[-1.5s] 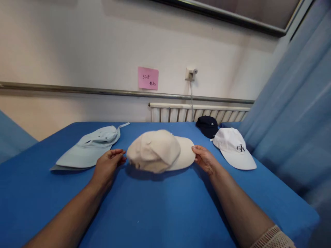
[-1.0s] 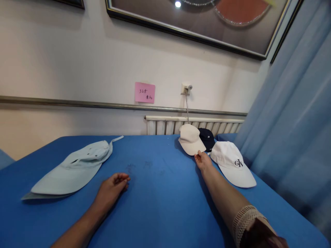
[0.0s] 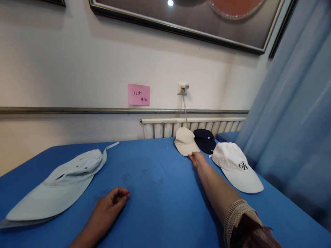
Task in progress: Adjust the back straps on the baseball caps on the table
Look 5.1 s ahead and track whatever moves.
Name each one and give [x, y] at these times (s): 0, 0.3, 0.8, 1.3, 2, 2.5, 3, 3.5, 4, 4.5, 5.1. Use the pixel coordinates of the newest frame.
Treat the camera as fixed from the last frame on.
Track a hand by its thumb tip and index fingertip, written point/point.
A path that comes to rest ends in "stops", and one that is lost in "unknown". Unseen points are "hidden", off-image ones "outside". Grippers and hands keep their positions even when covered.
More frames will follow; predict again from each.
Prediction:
pale blue baseball cap: [63, 185] [63, 185] [63, 185] [63, 185] [70, 180] [94, 159] [142, 197] [152, 184] [154, 185] [146, 189] [146, 186]
left hand: [128, 196]/[129, 196] [129, 197]/[129, 197] [129, 198]/[130, 198] [127, 200]/[130, 198] [74, 180]/[69, 177] [67, 172]/[70, 170] [120, 179]/[125, 175] [130, 174]/[129, 162] outside/[171, 241] [139, 239]/[134, 247] [143, 219]/[144, 216]

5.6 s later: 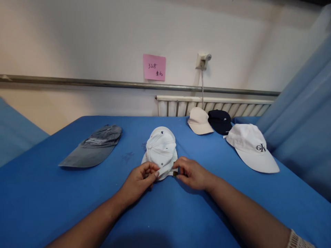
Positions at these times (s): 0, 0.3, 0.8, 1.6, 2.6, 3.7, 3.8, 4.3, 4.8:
right hand: [179, 177]/[173, 172] [176, 180]/[173, 176] [175, 173]/[172, 170] [176, 172]/[165, 167] [169, 190]/[169, 183] [175, 183]/[166, 183] [174, 183]/[166, 182] [173, 182]/[169, 181] [177, 181]/[174, 179]

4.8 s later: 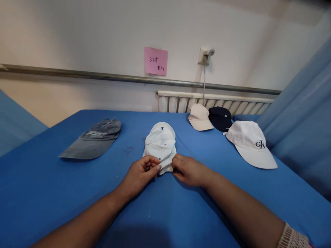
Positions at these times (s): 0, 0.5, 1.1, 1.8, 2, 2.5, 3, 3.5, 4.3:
left hand: [162, 167]/[160, 165] [162, 168]/[160, 166] [161, 167]/[160, 166] [161, 179]/[163, 181] [152, 170]/[156, 169] [153, 160]/[154, 156] [156, 183]/[165, 177] [157, 168]/[157, 175] [159, 170]/[160, 168]
right hand: [176, 175]/[174, 172] [174, 168]/[173, 164] [174, 168]/[169, 165] [178, 154]/[179, 151] [177, 158]/[176, 154] [165, 180]/[160, 178] [174, 163]/[170, 159] [169, 173]/[164, 167] [170, 171]/[167, 166]

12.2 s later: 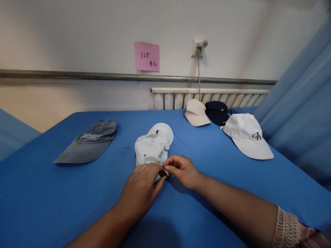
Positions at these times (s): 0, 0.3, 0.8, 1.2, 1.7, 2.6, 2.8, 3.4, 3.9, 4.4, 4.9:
left hand: [164, 177]/[164, 174] [160, 175]/[161, 172] [157, 169]/[157, 162] [154, 166]/[154, 159] [158, 171]/[159, 164] [156, 169]/[158, 162] [156, 168]/[158, 162] [157, 172]/[158, 168] [168, 181]/[167, 187] [152, 164]/[151, 164] [143, 158]/[141, 158]
right hand: [164, 169]/[164, 168] [169, 159]/[169, 159] [172, 161]/[171, 149] [166, 170]/[167, 146] [164, 173]/[167, 145] [161, 177]/[161, 157] [161, 172]/[157, 159] [164, 171]/[160, 168] [169, 166]/[164, 165] [159, 175]/[156, 167] [153, 161]/[151, 164]

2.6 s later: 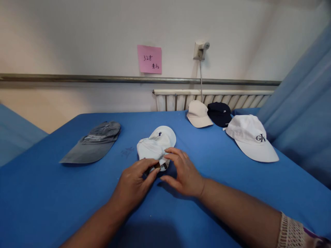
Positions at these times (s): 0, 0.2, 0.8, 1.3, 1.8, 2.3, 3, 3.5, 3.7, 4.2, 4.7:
left hand: [158, 170]/[160, 163] [158, 169]/[160, 164] [159, 173]/[159, 169] [169, 182]/[169, 188] [154, 166]/[153, 165] [145, 159]/[144, 159] [152, 163]/[147, 160] [145, 163]/[147, 161] [140, 162]/[140, 158] [136, 162]/[135, 156] [127, 160]/[126, 154]
right hand: [163, 178]/[163, 158] [162, 174]/[159, 160] [166, 173]/[162, 169] [171, 167]/[165, 166] [160, 177]/[158, 169] [155, 162]/[153, 165] [156, 163]/[156, 167] [165, 153]/[163, 157] [162, 160]/[161, 164] [161, 167]/[162, 171] [159, 166]/[160, 170]

